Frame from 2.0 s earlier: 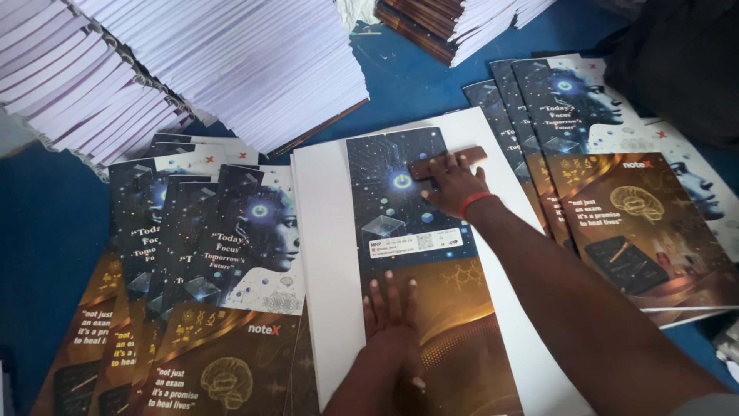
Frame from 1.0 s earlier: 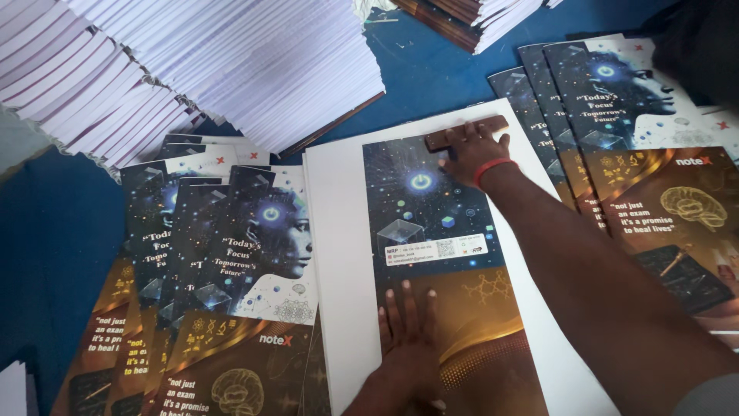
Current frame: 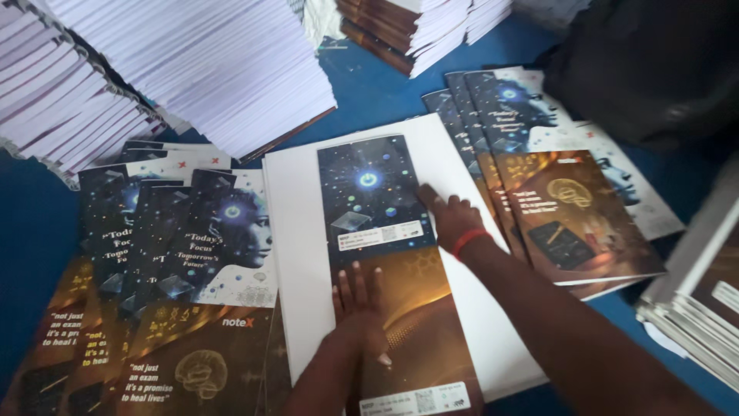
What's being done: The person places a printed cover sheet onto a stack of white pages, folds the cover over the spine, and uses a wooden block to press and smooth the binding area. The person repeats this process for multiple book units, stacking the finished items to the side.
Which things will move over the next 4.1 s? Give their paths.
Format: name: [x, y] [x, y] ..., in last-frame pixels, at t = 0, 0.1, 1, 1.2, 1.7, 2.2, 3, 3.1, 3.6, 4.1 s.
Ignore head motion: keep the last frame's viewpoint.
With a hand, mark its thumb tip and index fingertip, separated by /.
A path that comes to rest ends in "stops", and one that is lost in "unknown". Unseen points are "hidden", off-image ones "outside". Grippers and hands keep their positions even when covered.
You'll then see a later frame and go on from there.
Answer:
notebook with blue and gold printed cover: [390, 263] [390, 263] [390, 263] [397, 269] [407, 263] [414, 262] [489, 299] [485, 309] [484, 323] [427, 281]
flat brown wooden block: [441, 213] [446, 225] [478, 289] [488, 294] [513, 308] stops
left hand: [390, 361]/[375, 269] [390, 362]/[376, 269] [394, 369]/[382, 286] [398, 374]/[388, 293] [379, 292]/[360, 266] [326, 137]/[326, 148] [376, 105]/[380, 149] [372, 107]/[377, 150] [354, 111]/[367, 136] [322, 127]/[321, 144]
right hand: [445, 221]/[427, 190] [450, 240]/[437, 210] [454, 284]/[464, 265] [437, 259]/[458, 248] [448, 251]/[444, 235] [481, 255]/[477, 239] [574, 112]/[554, 108] [574, 119]/[553, 110] [566, 46]/[561, 42] [493, 183]/[487, 184]

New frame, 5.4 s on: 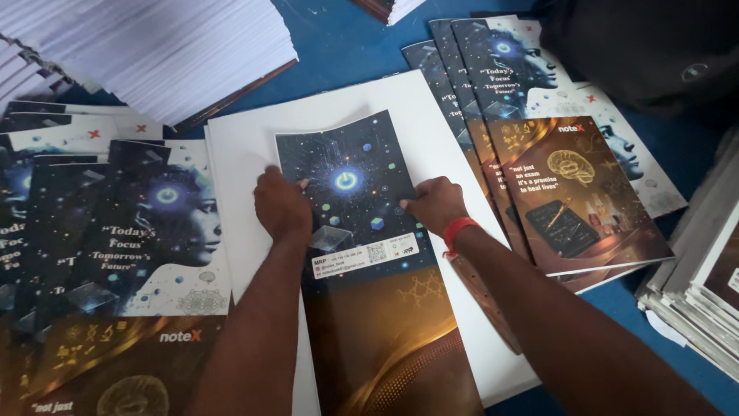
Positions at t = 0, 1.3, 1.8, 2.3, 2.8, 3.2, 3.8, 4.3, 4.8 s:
flat brown wooden block: [485, 300] [522, 342] [449, 237] [439, 231] [438, 239] [415, 211] [393, 156] [387, 137] [383, 128]
left hand: [300, 182]/[283, 177] [325, 196]/[313, 180] stops
right hand: [403, 204]/[414, 203] [490, 322]/[499, 289] [452, 248]/[437, 232] [447, 247]/[427, 222] [444, 253]/[426, 232] [421, 223]/[404, 204] [403, 165]/[381, 152] [395, 143]/[376, 135] [381, 133]/[373, 122]

